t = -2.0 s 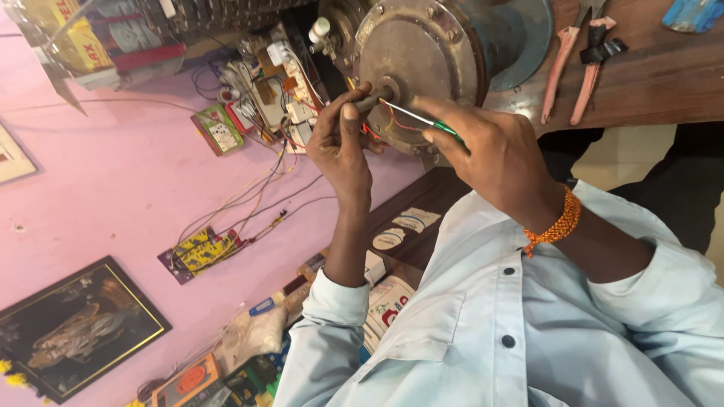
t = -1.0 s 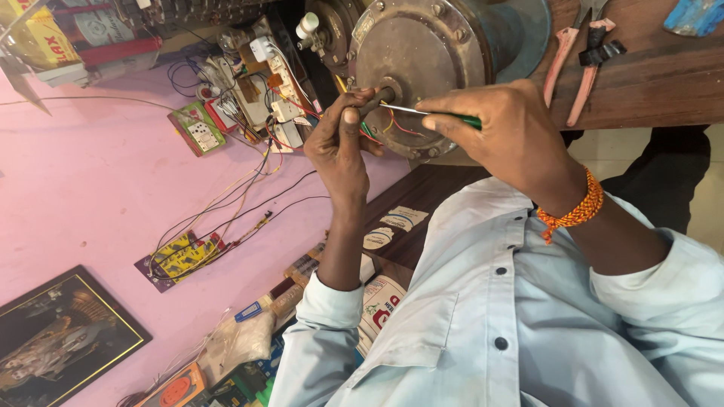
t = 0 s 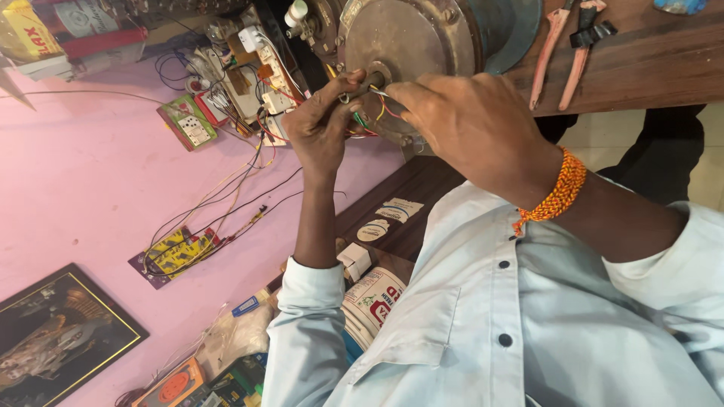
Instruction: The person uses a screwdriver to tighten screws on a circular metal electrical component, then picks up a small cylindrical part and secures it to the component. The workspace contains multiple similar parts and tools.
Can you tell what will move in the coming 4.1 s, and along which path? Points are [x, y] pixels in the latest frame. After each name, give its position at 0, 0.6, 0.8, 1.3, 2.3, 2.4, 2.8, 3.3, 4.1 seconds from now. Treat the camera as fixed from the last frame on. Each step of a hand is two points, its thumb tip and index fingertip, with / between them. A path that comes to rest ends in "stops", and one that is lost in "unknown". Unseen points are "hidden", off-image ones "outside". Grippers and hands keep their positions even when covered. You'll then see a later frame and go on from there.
green-handled screwdriver: [390, 101] [436, 86] [428, 105] [397, 90] [399, 100] [404, 105] [413, 98] [379, 84] [392, 100]
right hand: [403, 121]/[399, 91] [442, 96]/[434, 69] [420, 115]/[418, 89] [417, 108]/[404, 87] [401, 119]/[411, 99] [397, 118]/[402, 109] [414, 116]/[405, 87] [425, 94]/[419, 85] [403, 129]/[404, 93]

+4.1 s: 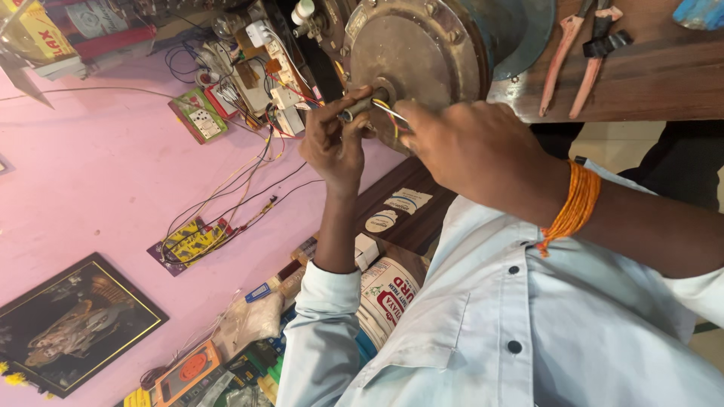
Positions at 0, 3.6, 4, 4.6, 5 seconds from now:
green-handled screwdriver: [397, 115] outside stops
right hand: [409, 143]/[410, 107] outside [602, 226]/[603, 200] [553, 220]/[556, 196] [531, 208]/[532, 187]

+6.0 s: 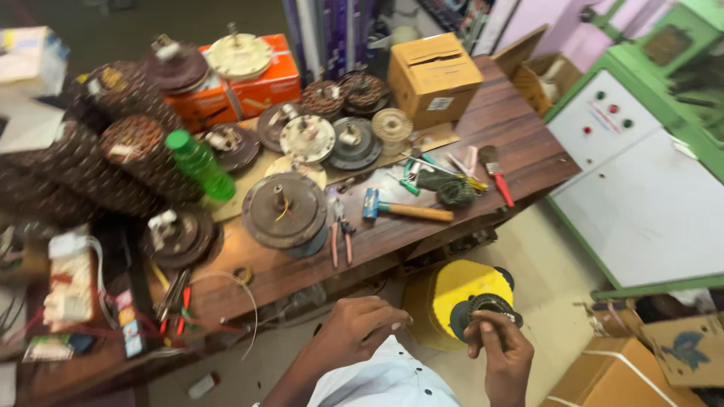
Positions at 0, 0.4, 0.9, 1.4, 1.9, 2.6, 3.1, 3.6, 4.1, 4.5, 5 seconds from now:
left hand: [396, 327]/[403, 318] [361, 343]/[364, 329] [288, 285]/[296, 270] [321, 284]/[328, 272] [359, 265]/[354, 257] [351, 275]/[350, 258] [388, 263]/[380, 246] [375, 195]/[362, 177] [332, 180]/[329, 169] [336, 192]/[328, 177] [308, 200]/[309, 197]
right hand: [483, 323]/[474, 315] [441, 292]/[432, 287] [477, 215]/[470, 213] [434, 123]/[430, 116] [427, 119]/[424, 108] [457, 130]/[456, 127] [426, 140]/[423, 137] [408, 128]/[404, 129] [354, 188]/[350, 181] [344, 195]/[342, 188] [336, 207]/[334, 201]

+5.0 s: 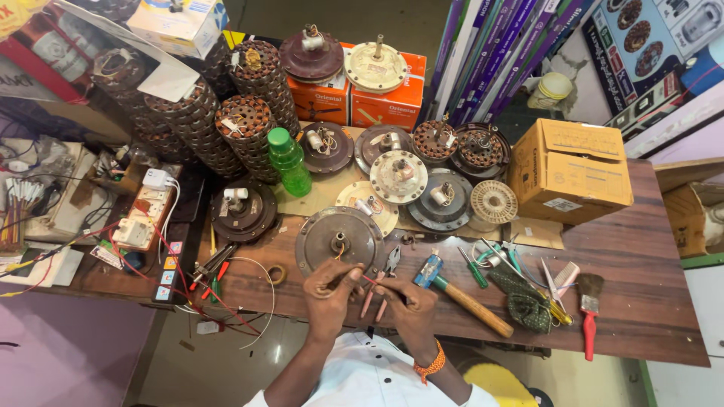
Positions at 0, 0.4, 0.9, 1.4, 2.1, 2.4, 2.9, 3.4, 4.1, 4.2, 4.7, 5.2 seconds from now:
small red wire sleeve: [370, 282] [456, 281] [447, 287] [438, 292] [356, 254] [354, 254] [350, 247] [347, 246] [345, 246] [348, 247] hidden hidden
left hand: [355, 271]/[357, 268] [250, 240]/[249, 230] [342, 252]/[340, 227] [343, 238]/[344, 228] [323, 224]/[317, 226] [285, 226]/[285, 230] [277, 246]/[279, 249] [321, 249]/[318, 245] [323, 251]/[320, 243] [325, 248]/[322, 239] [344, 238]/[344, 227] [348, 234]/[347, 226]
right hand: [381, 288]/[382, 280] [455, 283]/[455, 277] [449, 294]/[447, 293] [438, 298]/[441, 295] [365, 262]/[368, 262] [363, 263]/[366, 264] [357, 253]/[359, 251] [351, 251]/[355, 248] [349, 248]/[350, 241] [353, 251]/[352, 230] [352, 248]/[354, 224] [362, 236]/[348, 226]

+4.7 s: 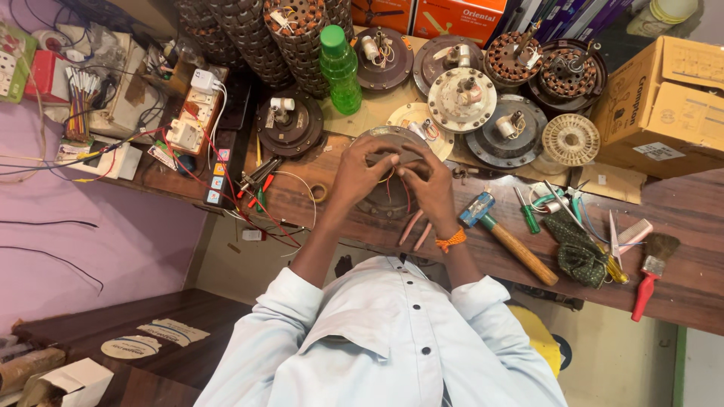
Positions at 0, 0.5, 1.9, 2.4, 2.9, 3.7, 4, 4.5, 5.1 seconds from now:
right hand: [401, 171]/[406, 146] [416, 158]/[403, 145] [422, 159]/[416, 146] [418, 164]/[419, 163] [417, 154]/[416, 158] [419, 152]/[421, 158] [420, 149]/[430, 135] [417, 152]/[420, 147] [411, 143]/[411, 137]

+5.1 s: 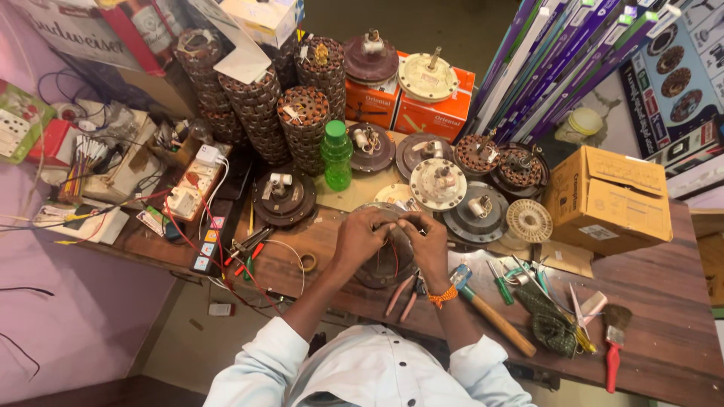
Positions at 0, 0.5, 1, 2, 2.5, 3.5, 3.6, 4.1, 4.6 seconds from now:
left hand: [392, 226]/[394, 217] [390, 224]/[393, 214] [391, 224]/[394, 215] [389, 242]/[396, 216] [387, 231]/[389, 224] [387, 243]/[379, 227] [385, 243]/[378, 227] [383, 239]/[380, 220] [372, 244]/[378, 234]
right hand: [400, 222]/[400, 217] [398, 219]/[401, 214] [399, 221]/[402, 215] [389, 253]/[398, 235] [397, 254]/[391, 237] [402, 258]/[392, 246] stops

